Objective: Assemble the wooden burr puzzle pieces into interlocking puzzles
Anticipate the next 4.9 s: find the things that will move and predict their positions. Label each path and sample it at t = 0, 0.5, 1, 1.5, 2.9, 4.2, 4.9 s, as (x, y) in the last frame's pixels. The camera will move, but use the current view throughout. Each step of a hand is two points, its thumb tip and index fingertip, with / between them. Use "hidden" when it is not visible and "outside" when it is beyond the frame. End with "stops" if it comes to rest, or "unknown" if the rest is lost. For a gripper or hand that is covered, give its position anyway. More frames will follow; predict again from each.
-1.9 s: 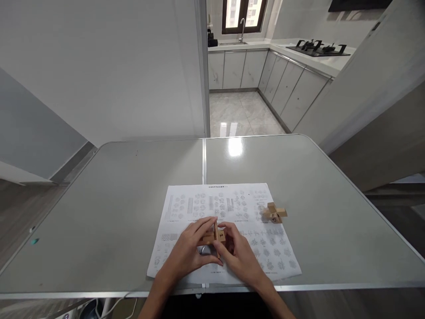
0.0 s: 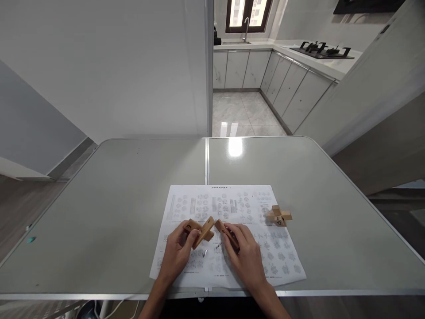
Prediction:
flat notched wooden slat: (199, 230) (207, 239) (206, 244) (193, 239) (228, 244) (177, 196) (176, 197)
flat wooden slat with side notch: (226, 232) (222, 226) (222, 226) (222, 226) (234, 242) (179, 191) (179, 193)
flat wooden slat with slot: (203, 231) (213, 239) (220, 248) (233, 250) (236, 239) (181, 188) (181, 189)
left hand: (196, 228)/(198, 234) (206, 239)/(203, 248) (206, 238)/(203, 252) (184, 230)/(184, 245) (240, 253)/(238, 221) (185, 191)/(178, 181) (185, 191)/(178, 182)
right hand: (228, 236)/(222, 226) (215, 258)/(222, 225) (218, 262)/(223, 227) (228, 263)/(235, 226) (244, 232)/(237, 225) (253, 225)/(253, 214) (272, 216)/(276, 215)

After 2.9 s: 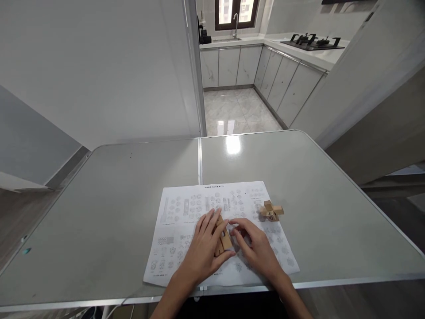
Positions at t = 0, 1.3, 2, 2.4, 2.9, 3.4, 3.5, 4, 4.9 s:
flat notched wooden slat: (218, 245) (169, 199) (169, 200) (155, 203) stops
flat wooden slat with side notch: (224, 242) (170, 195) (171, 196) (167, 197) (162, 197) stops
flat wooden slat with slot: (228, 238) (174, 190) (174, 192) (172, 191) (168, 191) stops
small wooden block burr puzzle: (270, 211) (270, 211) (269, 211) (271, 208) (238, 196) (214, 197) (213, 194) (215, 198) (212, 195)
left hand: (234, 252)/(231, 221) (179, 193)/(172, 184) (178, 194)/(171, 185) (188, 195)/(186, 182) (226, 210)/(227, 192) (219, 206)/(216, 189) (219, 205)/(215, 188) (221, 212)/(217, 186) (216, 203)/(215, 187)
right hand: (237, 231)/(229, 224) (245, 223)/(245, 212) (262, 213)/(268, 212) (263, 211)/(267, 208) (239, 203)/(240, 206) (224, 197)/(219, 197) (225, 195)/(219, 193) (222, 194)/(218, 188) (219, 197)/(220, 196)

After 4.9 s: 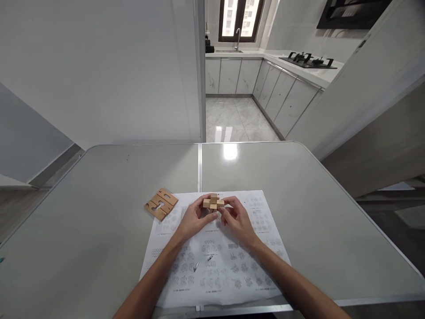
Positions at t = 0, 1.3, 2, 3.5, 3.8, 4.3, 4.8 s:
left hand: (218, 213)/(216, 196) (216, 215)/(219, 202) (206, 199)/(215, 204) (212, 202)/(215, 200) (212, 204)/(214, 198) (212, 207)/(212, 195) (214, 211)/(210, 194)
right hand: (220, 207)/(221, 206) (222, 212)/(220, 208) (219, 211)/(215, 208) (220, 210)/(219, 209) (220, 210)/(219, 213) stops

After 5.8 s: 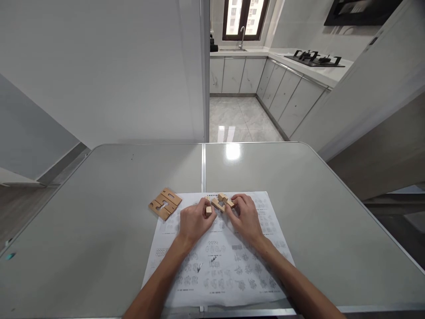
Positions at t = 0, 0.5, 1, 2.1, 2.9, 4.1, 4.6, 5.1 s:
small wooden block burr puzzle: (218, 205) (213, 208) (218, 211) (152, 234) stops
left hand: (211, 208)/(209, 208) (220, 211)/(213, 199) (224, 220)/(221, 200) (140, 219)/(135, 213) (144, 204)/(145, 201) stops
right hand: (229, 205)/(232, 210) (227, 208)/(226, 214) (230, 203)/(226, 210) (228, 206)/(225, 214) (225, 209)/(226, 217) (227, 210)/(221, 205) stops

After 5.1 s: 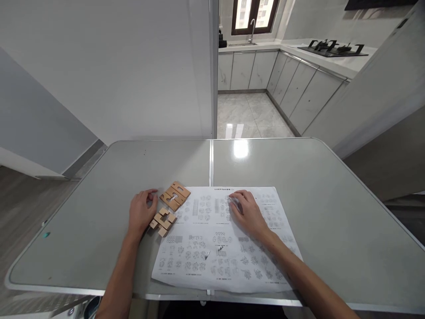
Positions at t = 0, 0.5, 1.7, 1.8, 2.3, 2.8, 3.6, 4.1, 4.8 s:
flat notched wooden slat: (169, 201) (169, 201) hidden hidden hidden hidden (219, 217) (210, 213) (210, 212)
flat wooden slat with side notch: (175, 196) (175, 196) (179, 195) (180, 195) (195, 197) (198, 196) (225, 218) (224, 221) (224, 221)
flat wooden slat with slot: (181, 190) (181, 190) (183, 189) (184, 189) (200, 191) (201, 188) (233, 202) (234, 202) (236, 195)
left hand: (156, 196)/(157, 193) (156, 195)/(155, 192) (189, 201)/(183, 187) (192, 202)/(184, 187) (210, 208)/(200, 189) (214, 210)/(204, 190) (231, 227)/(230, 199) (214, 225)/(216, 198) (212, 215)/(207, 217)

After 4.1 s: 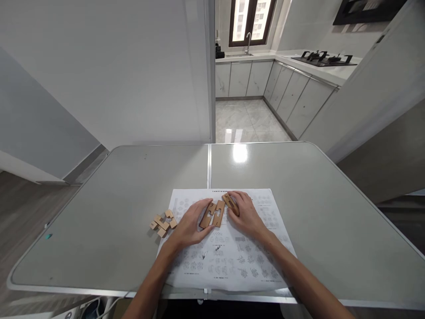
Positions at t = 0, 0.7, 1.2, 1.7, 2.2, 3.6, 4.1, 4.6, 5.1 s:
flat notched wooden slat: (208, 214) (209, 213) (212, 206) (218, 208) (218, 210) (220, 207) (207, 199) (212, 200) (201, 198)
flat wooden slat with slot: (231, 204) (234, 197) (229, 197) (227, 201) (228, 204) (216, 212) (203, 203) (209, 205) (197, 203)
left hand: (212, 225)/(214, 199) (210, 216)/(206, 218) (209, 211)/(215, 213) (213, 213)/(219, 213) (213, 213)/(220, 212) (214, 211)/(214, 222) (201, 204)/(201, 214) (205, 207)/(203, 216) (195, 203)/(193, 214)
right hand: (231, 207)/(226, 194) (234, 199)/(231, 199) (229, 204)/(223, 195) (226, 208)/(221, 192) (228, 211)/(222, 192) (219, 222)/(214, 200) (222, 216)/(225, 193) (216, 224)/(219, 198) (220, 222)/(221, 197)

